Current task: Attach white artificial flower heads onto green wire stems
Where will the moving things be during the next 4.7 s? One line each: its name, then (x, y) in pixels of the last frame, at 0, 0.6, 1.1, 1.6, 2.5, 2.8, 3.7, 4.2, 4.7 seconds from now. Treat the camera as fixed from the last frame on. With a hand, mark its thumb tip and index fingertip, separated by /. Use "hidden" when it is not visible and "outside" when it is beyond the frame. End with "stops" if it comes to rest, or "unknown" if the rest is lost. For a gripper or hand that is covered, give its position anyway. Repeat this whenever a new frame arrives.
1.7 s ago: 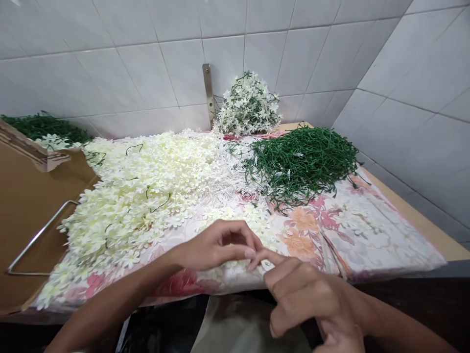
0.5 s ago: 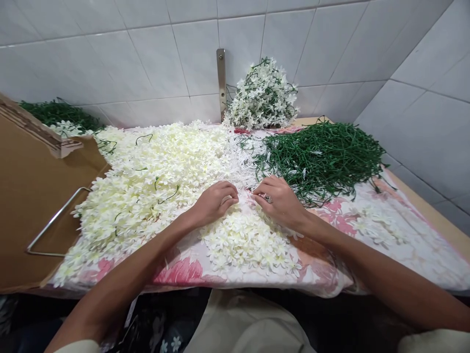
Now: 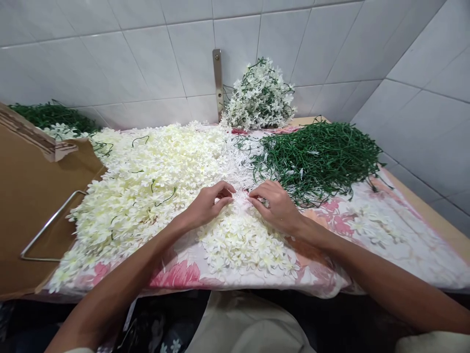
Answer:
white artificial flower head: (243, 199) (238, 205) (242, 205) (245, 205) (350, 221) hidden hidden hidden hidden
left hand: (233, 198)/(233, 195) (239, 194)/(234, 192) (239, 198)/(241, 199) (245, 207)/(243, 205) (235, 203)/(237, 201) (230, 204)/(231, 203) (225, 188)/(222, 192) (224, 187)/(222, 191) (230, 192)/(227, 196)
right hand: (249, 197)/(249, 201) (243, 207)/(241, 211) (247, 207)/(242, 211) (250, 204)/(247, 206) (356, 227)/(351, 227) (349, 223)/(350, 218) (235, 198)/(234, 195) (237, 196)/(236, 200) (235, 198)/(237, 201)

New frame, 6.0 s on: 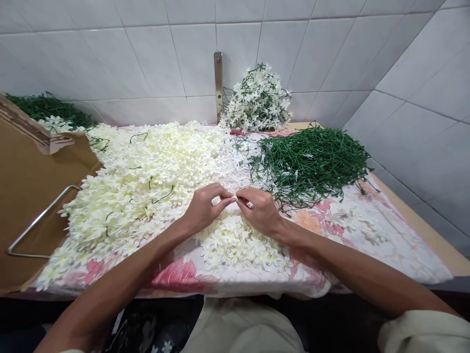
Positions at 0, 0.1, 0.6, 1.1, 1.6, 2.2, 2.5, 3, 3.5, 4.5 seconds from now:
white artificial flower head: (235, 198) (234, 197) (233, 194) (233, 196) (235, 196) (231, 196) (232, 198) (346, 217) hidden hidden
left hand: (236, 199)/(232, 200) (236, 198)/(232, 199) (231, 193)/(232, 193) (232, 197)/(231, 195) (235, 199)/(234, 197) (232, 196)/(228, 195) (234, 197)/(230, 198) (225, 200)/(227, 202) (225, 197)/(227, 198) (222, 194)/(221, 194)
right hand: (238, 197)/(233, 201) (237, 198)/(234, 202) (236, 198)/(233, 200) (235, 194)/(236, 200) (234, 197)/(234, 201) (233, 191)/(232, 198) (229, 195)/(232, 202) (357, 221)/(352, 220) (363, 238)/(363, 235) (240, 206)/(237, 203)

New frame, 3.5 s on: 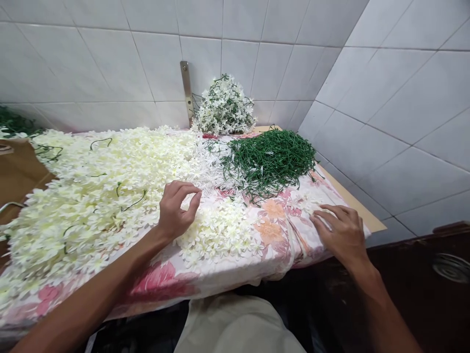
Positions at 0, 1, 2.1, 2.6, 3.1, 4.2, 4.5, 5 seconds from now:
white artificial flower head: hidden hidden hidden hidden (201, 188) (208, 177) (210, 174) (212, 172)
left hand: (198, 194)/(200, 194) (197, 194)/(196, 193) (188, 182)/(187, 183) (188, 183)/(188, 184) (188, 181)/(188, 182) (161, 193)/(163, 198) (175, 216)/(172, 223) (165, 189)/(166, 193)
right hand: (313, 215)/(313, 213) (214, 202)/(212, 200) (209, 186)/(210, 191) (208, 193)/(205, 192) (203, 189)/(203, 192) (208, 176)/(212, 181) (209, 175)/(214, 179) (211, 173)/(215, 177)

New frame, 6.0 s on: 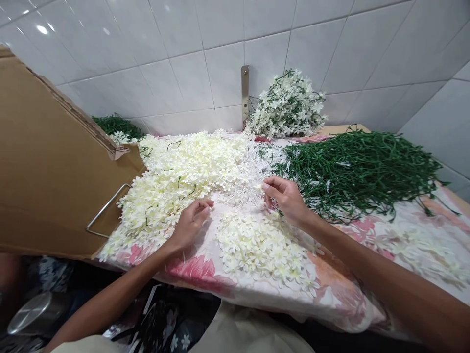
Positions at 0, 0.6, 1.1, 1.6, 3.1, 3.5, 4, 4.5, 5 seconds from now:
white artificial flower head: (261, 184) (260, 185) (257, 190) (252, 195) (246, 203) (246, 203) (242, 206) (392, 198) (428, 251)
left hand: (209, 205)/(209, 209) (220, 209)/(217, 216) (231, 200)/(229, 204) (249, 196)/(245, 199) (244, 200)/(244, 206) (246, 201)/(245, 205) (241, 205)/(239, 209) (238, 206)/(238, 204) (239, 209)/(238, 206)
right hand: (261, 186)/(264, 190) (260, 186)/(262, 191) (257, 189)/(258, 195) (255, 191)/(255, 198) (251, 205)/(250, 211) (249, 205)/(251, 207) (248, 210)/(250, 216) (398, 210)/(393, 214) (450, 258)/(437, 257)

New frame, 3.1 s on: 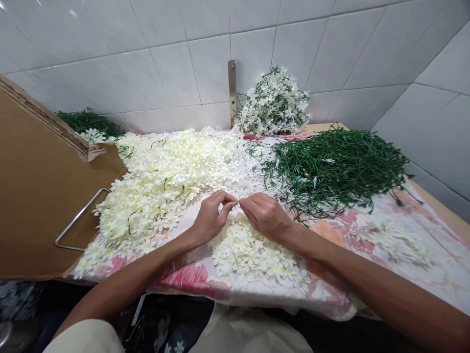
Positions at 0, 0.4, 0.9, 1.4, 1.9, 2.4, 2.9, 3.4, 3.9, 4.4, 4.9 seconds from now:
white artificial flower head: (238, 203) (238, 203) (233, 207) (375, 193) (402, 239) hidden hidden hidden hidden hidden hidden
left hand: (236, 201)/(236, 207) (237, 202)/(237, 205) (232, 205)/(231, 209) (230, 207)/(229, 204) (230, 210)/(229, 206) (223, 208)/(225, 203) (225, 209)/(227, 205) (225, 205)/(227, 202) (225, 205)/(228, 207) (228, 206)/(229, 202) (229, 203)/(228, 207)
right hand: (242, 205)/(241, 211) (241, 205)/(243, 208) (240, 210)/(242, 216) (380, 203)/(375, 208) (420, 243)/(410, 243) (439, 246)/(418, 246) (426, 247)/(399, 237) (420, 234)/(414, 235) (370, 222)/(365, 226) (348, 222)/(350, 228) (350, 222)/(352, 227)

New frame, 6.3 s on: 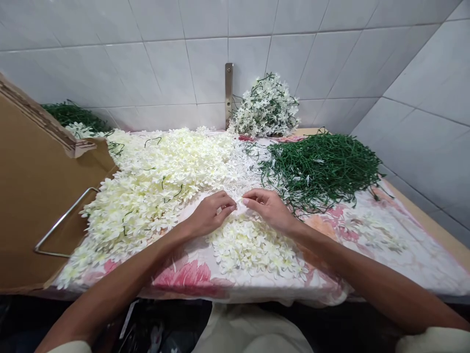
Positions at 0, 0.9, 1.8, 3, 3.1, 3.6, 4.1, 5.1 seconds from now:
white artificial flower head: (239, 201) (239, 209) (241, 208) (242, 208) (242, 209) (244, 209) (407, 228) hidden
left hand: (234, 206)/(235, 212) (235, 206)/(234, 210) (235, 206)/(233, 208) (238, 207)/(238, 210) (238, 208)/(239, 211) (240, 208)/(240, 211) (234, 206)/(235, 204) (231, 203)/(232, 201)
right hand: (241, 200)/(240, 202) (240, 209)/(241, 211) (245, 208)/(243, 211) (249, 210)/(246, 213) (249, 211)/(246, 216) (254, 211)/(252, 222) (410, 221)/(406, 221) (411, 228)/(404, 228)

